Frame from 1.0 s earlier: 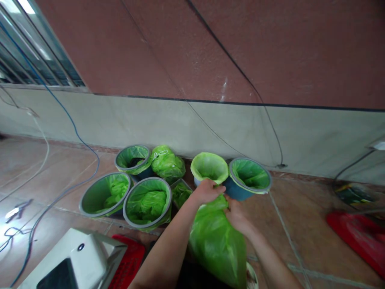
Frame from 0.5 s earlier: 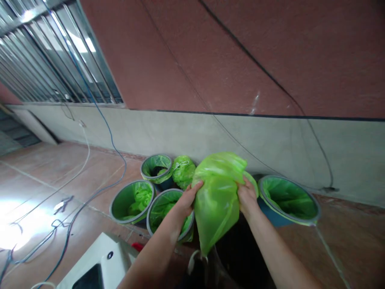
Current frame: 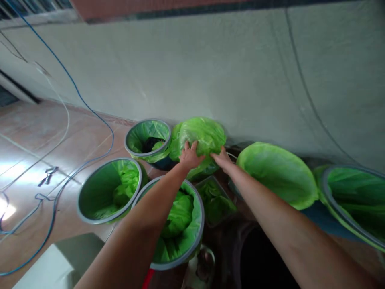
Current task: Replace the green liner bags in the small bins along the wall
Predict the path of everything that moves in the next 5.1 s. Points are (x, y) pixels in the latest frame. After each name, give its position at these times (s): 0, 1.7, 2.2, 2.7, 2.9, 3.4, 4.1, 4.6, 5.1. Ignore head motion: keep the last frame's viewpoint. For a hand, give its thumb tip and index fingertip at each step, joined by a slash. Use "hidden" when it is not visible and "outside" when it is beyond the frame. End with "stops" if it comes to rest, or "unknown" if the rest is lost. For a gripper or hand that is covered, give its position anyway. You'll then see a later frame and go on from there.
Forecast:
filled green trash bag: (200, 143) (216, 149) stops
bundle of spare green bags: (214, 201) (223, 199) (213, 198) (218, 206) stops
left hand: (205, 158)/(196, 142) (220, 217)/(209, 198) (221, 210)/(221, 210) (250, 217)/(248, 206) unknown

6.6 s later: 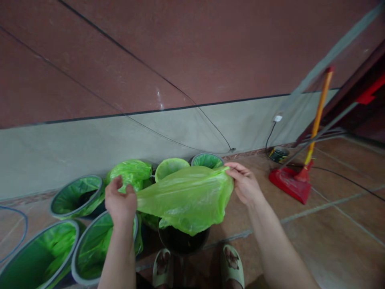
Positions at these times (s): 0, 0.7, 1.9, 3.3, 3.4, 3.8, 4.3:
empty green liner bag: (189, 197) (184, 212) (165, 187) (188, 168) (191, 171) (191, 179) (201, 187)
left hand: (133, 186)/(128, 179) (179, 186)/(180, 185) (76, 195)/(76, 201) (181, 192)/(181, 193) (179, 192)/(179, 191) (183, 196)/(182, 191) (170, 200)/(169, 198)
right hand: (225, 171)/(225, 167) (188, 189)/(186, 186) (215, 185)/(209, 182) (182, 208)/(179, 206) (190, 195)/(191, 193) (233, 165)/(225, 171) unknown

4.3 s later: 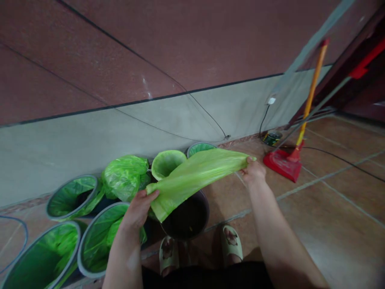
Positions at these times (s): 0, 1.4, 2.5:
empty green liner bag: (196, 176) (191, 176) (172, 182)
left hand: (165, 192)/(164, 190) (181, 199)/(173, 173) (146, 178)/(150, 178)

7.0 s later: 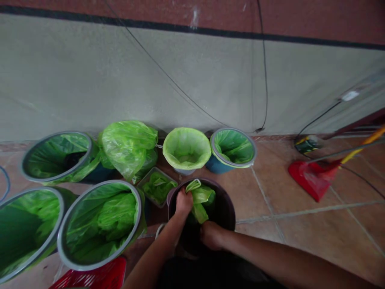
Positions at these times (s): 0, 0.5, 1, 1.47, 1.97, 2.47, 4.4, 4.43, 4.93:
empty green liner bag: (201, 199) (199, 206) (202, 208) (213, 212) (214, 212) (213, 224) (203, 211) stops
left hand: (189, 191)/(189, 188) (200, 210)/(197, 198) (182, 208)/(186, 190) (178, 205)/(185, 205) (185, 213)/(190, 215) (163, 240)/(172, 237) (168, 216)/(171, 215) (168, 216)/(171, 215) (173, 223)/(171, 219)

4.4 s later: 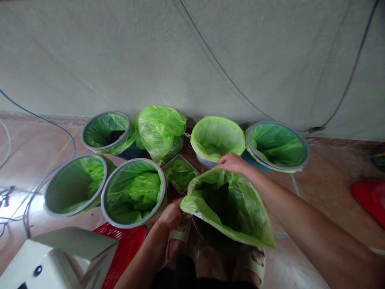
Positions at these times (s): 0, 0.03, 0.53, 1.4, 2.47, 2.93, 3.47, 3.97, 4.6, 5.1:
empty green liner bag: (227, 207) (227, 207) (228, 206) (237, 216) (227, 209) (227, 208) (228, 209) (230, 211) stops
left hand: (190, 202)/(193, 203) (190, 202)/(193, 203) (193, 210)/(192, 206) (209, 249)/(210, 250) (200, 244)/(203, 246) (189, 213)/(188, 213) (201, 201)/(188, 194) (214, 170)/(217, 167) (216, 177)/(216, 177) (228, 172)/(224, 170)
right hand: (216, 169)/(219, 169) (218, 168)/(221, 169) (244, 180)/(242, 180) (264, 240)/(264, 238) (255, 240)/(251, 234) (261, 212)/(258, 208) unknown

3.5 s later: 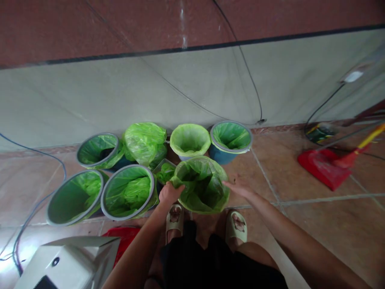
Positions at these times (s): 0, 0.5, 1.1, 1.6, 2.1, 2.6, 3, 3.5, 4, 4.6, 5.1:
empty green liner bag: (200, 185) (202, 187) (202, 186) (204, 187) (206, 187) (208, 189) (208, 189) (208, 188) (205, 190) (205, 193) (206, 193)
left hand: (182, 186)/(173, 185) (189, 162)/(191, 160) (190, 167)/(191, 167) (199, 162)/(198, 162) (189, 163)/(184, 155) (195, 159)/(197, 161) (195, 169)/(195, 170) (186, 173)/(185, 175) (195, 160)/(190, 156) (201, 165)/(199, 167) (195, 167)/(196, 161)

